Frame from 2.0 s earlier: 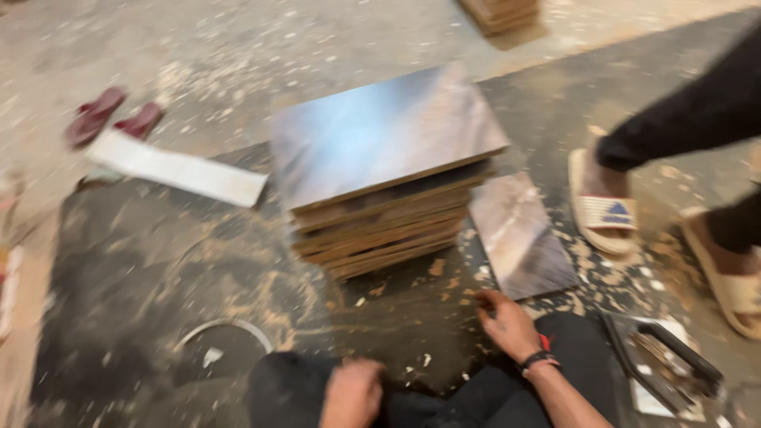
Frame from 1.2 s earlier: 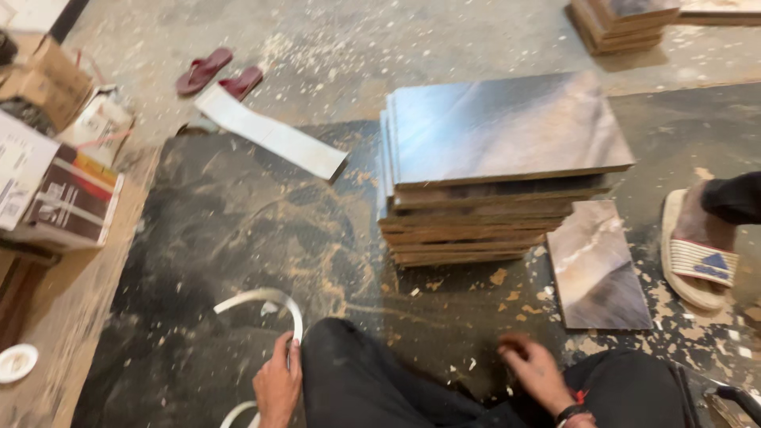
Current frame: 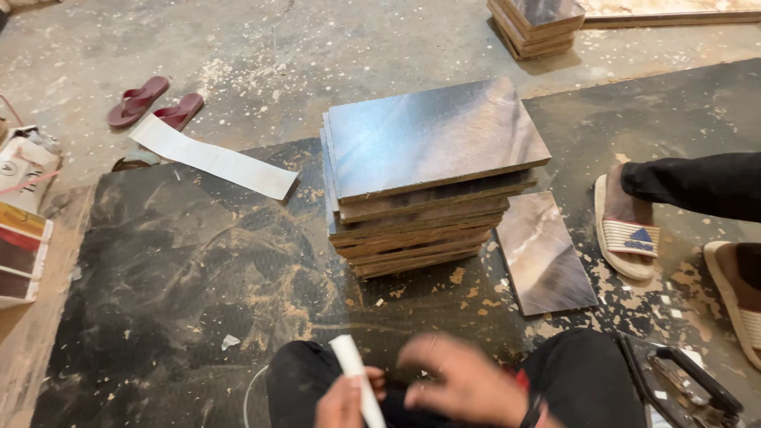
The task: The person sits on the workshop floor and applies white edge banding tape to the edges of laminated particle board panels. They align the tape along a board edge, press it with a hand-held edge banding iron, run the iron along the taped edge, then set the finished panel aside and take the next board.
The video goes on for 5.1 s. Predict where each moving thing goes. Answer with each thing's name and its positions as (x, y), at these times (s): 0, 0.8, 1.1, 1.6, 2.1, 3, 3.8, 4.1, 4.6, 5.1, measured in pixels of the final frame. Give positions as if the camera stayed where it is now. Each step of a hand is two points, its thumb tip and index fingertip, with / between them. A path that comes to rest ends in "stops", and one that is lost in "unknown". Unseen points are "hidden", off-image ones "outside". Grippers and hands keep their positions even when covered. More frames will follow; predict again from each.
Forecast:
white edge banding strip: (361, 386) hidden hidden hidden hidden outside outside outside outside (307, 415)
marble-patterned laminated board panel: (434, 138) (442, 164) (450, 165) (459, 178) (461, 309) (445, 338) (462, 331) (456, 332) (509, 318) (463, 342)
right hand: (418, 390)/(414, 354) (504, 248)/(508, 201) (530, 252)/(554, 191) (518, 260)/(533, 230) (522, 336)/(528, 319) (434, 345)/(425, 321) (492, 335)/(493, 312) (493, 337)/(487, 305) (580, 322)/(579, 298) (509, 343)/(501, 319)

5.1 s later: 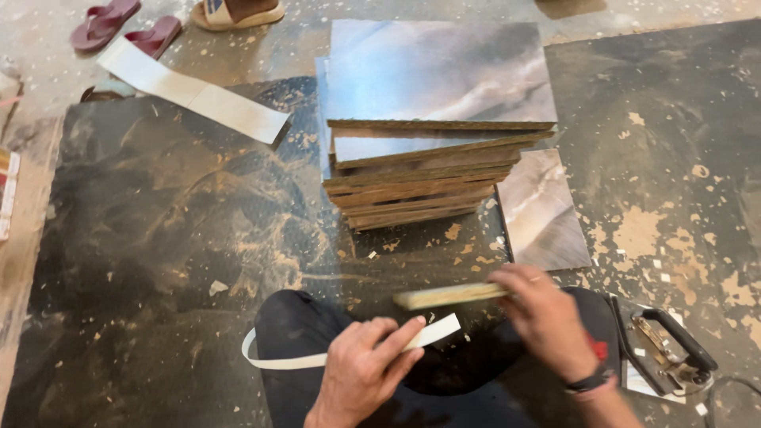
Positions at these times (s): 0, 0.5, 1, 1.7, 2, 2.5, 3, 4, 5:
white edge banding strip: (295, 363) (316, 326) (322, 344) (300, 329) (304, 315) (313, 336) (310, 336) (295, 310) (335, 284)
marble-patterned laminated board panel: (458, 297) (447, 306) (451, 345) (447, 327) (451, 306) (457, 307) (465, 308) (427, 287) (445, 282)
left hand: (420, 352)/(420, 318) (431, 342)/(437, 312) (443, 407)/(452, 390) (422, 372)/(425, 348) (424, 334)/(422, 310) (437, 337)/(428, 317) (434, 337)/(424, 319) (396, 299)/(387, 275) (434, 291)/(429, 265)
right hand: (503, 300)/(497, 277) (488, 323)/(487, 294) (519, 377)/(492, 356) (502, 351)/(497, 326) (484, 325)/(488, 290) (476, 289)/(467, 274) (482, 297)/(476, 279) (462, 293)/(460, 281) (469, 288)/(472, 270)

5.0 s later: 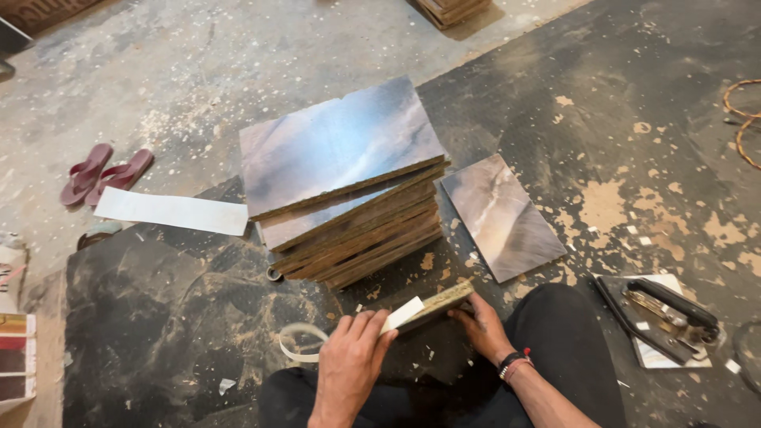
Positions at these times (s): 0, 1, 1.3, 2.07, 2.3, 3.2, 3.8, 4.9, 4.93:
white edge banding strip: (300, 357) (289, 367) (299, 363) (300, 349) (298, 352) (316, 342) (379, 312) (348, 329) (349, 329)
marble-patterned laminated board panel: (419, 316) (417, 314) (420, 307) (412, 315) (417, 310) (414, 321) (405, 314) (437, 306) (437, 306)
left hand: (394, 333)/(384, 310) (390, 325)/(380, 302) (389, 320)/(379, 297) (391, 325)/(383, 305) (392, 326)/(384, 304) (406, 321)/(398, 296) (374, 328)/(364, 302) (426, 308)/(421, 293) (427, 307)/(423, 294)
right hand: (454, 312)/(451, 294) (496, 346)/(491, 314) (481, 317)/(476, 299) (488, 321)/(484, 302) (477, 306)/(477, 276) (421, 313)/(413, 291) (457, 289)/(449, 269) stops

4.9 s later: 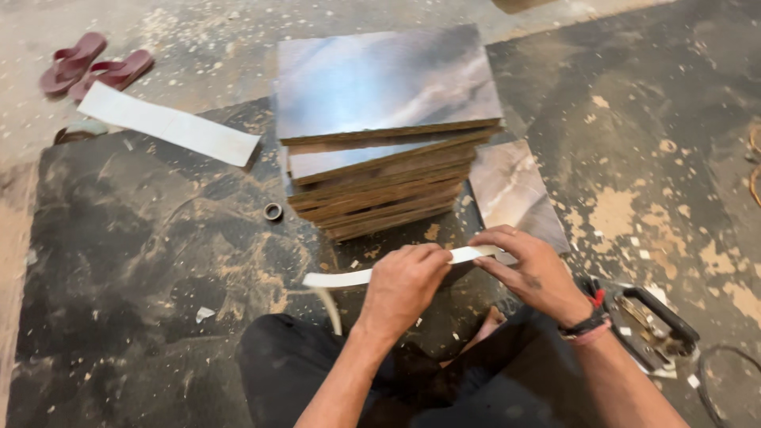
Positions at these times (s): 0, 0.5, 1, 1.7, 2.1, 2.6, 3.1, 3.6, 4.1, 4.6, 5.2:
white edge banding strip: (359, 277) (357, 279) (362, 283) (354, 277) (352, 273) (328, 276) (387, 265) (394, 261) (359, 268) (356, 266) (358, 280)
marble-patterned laminated board panel: (454, 271) (451, 270) (448, 277) (451, 268) (447, 269) (415, 280) (392, 285) (409, 277) (382, 285) (381, 285) (386, 288)
black-handled metal iron: (648, 327) (648, 327) (635, 322) (635, 278) (527, 247) (468, 258) (440, 259) (515, 238) (412, 265) (405, 263) (400, 268)
left hand: (446, 270)/(445, 256) (443, 270)/(441, 261) (441, 274)/(440, 263) (446, 266)/(443, 258) (447, 260)/(442, 256) (413, 268)/(407, 262) (379, 275)/(373, 272) (381, 273)/(373, 271) (370, 269)/(366, 256) (368, 259)/(361, 261) (380, 264)/(371, 252)
right hand: (478, 261)/(473, 240) (591, 295)/(571, 289) (633, 299)/(647, 299) (635, 236)/(653, 239) (514, 192)/(533, 186) (444, 200)/(470, 195) (431, 212)/(444, 207) (508, 187)/(522, 179) (397, 209)/(415, 199) (391, 209)/(409, 193) (387, 216)/(407, 204)

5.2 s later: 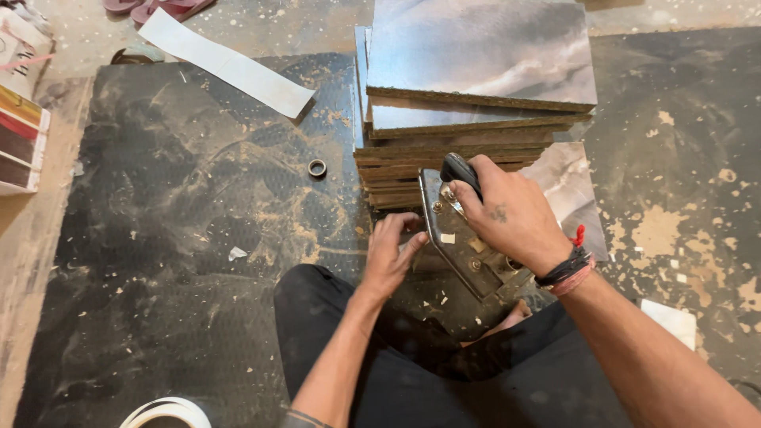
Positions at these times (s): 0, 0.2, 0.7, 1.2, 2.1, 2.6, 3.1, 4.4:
white edge banding strip: (401, 247) (400, 251) (430, 242) (462, 247) (474, 240) (464, 237) (540, 236) (480, 253)
marble-patterned laminated board panel: (428, 259) (428, 262) (436, 261) (471, 259) (482, 259) (476, 254) (463, 252) (482, 261)
black-handled metal iron: (468, 235) (468, 238) (481, 243) (561, 249) (667, 347) (705, 343) stops
left hand: (427, 235)/(418, 222) (427, 239)/(421, 225) (419, 238)/(422, 225) (444, 256)/(441, 244) (433, 247)/(435, 236) (437, 246)/(436, 234) (435, 242)/(432, 232) (501, 221)/(477, 195)
right hand: (456, 185)/(475, 177) (456, 187)/(474, 179) (470, 196)/(486, 187) (559, 211)/(572, 194) (668, 322)/(680, 309) (503, 197)/(512, 196) (430, 225)/(437, 188) (495, 272)/(500, 256)

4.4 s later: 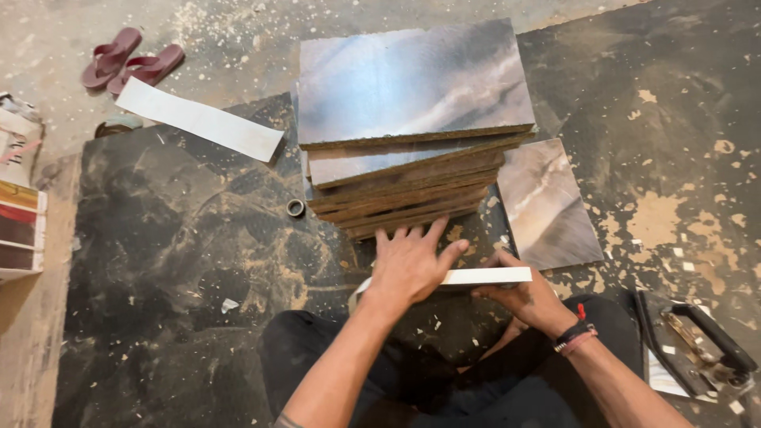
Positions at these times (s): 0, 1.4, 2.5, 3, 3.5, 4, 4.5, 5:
white edge banding strip: (458, 277) (450, 273) (451, 266) (452, 267) (447, 261) (443, 260) (407, 252) (380, 234)
marble-patterned laminated board panel: (461, 285) (457, 282) (465, 280) (465, 280) (463, 276) (461, 275) (436, 273) (469, 257)
left hand: (468, 247)/(447, 218) (447, 288)/(446, 227) (450, 282)/(444, 225) (450, 282)/(445, 229) (449, 279)/(435, 225) (438, 278)/(428, 237) (408, 282)/(401, 264) (292, 241)/(296, 226)
right hand: (478, 294)/(482, 275) (520, 262)/(503, 256) (519, 260)/(536, 260) (544, 234)/(546, 235) (456, 222)/(475, 213) (533, 233)/(540, 230) (429, 277)/(422, 242) (542, 264)/(540, 242)

